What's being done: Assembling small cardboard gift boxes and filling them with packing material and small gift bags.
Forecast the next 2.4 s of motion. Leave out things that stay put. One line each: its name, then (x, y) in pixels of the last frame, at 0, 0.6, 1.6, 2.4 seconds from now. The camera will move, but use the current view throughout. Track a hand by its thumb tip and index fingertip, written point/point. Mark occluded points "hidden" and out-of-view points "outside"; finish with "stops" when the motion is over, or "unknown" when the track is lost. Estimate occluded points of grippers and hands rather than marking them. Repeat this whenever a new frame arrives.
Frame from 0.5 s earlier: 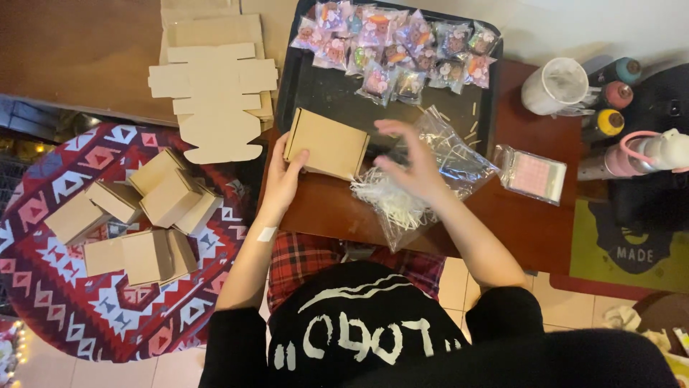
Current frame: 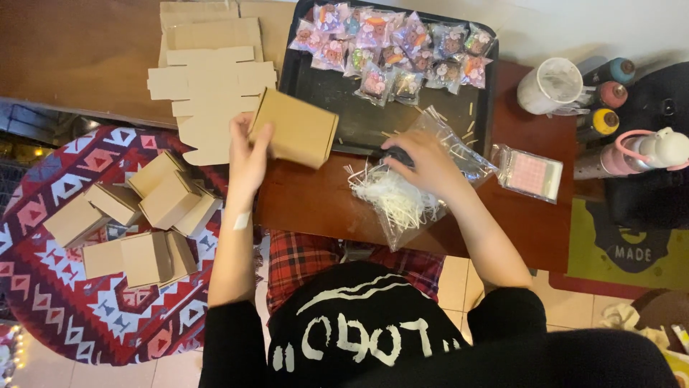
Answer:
folded cardboard gift box: (294, 128) (335, 107) (335, 107) hidden
flat die-cut cardboard box blank: (213, 100) (213, 100) (195, 86) (387, 54)
clear bag of white shredded paper: (416, 185) (421, 185) (463, 203) (463, 203)
left hand: (265, 127)/(257, 119) (300, 112)/(278, 103) (188, 124)/(172, 121) (324, 98)/(312, 79)
right hand: (385, 164)/(387, 148) (370, 140)/(369, 126) (250, 98)/(239, 60) (448, 53)/outside

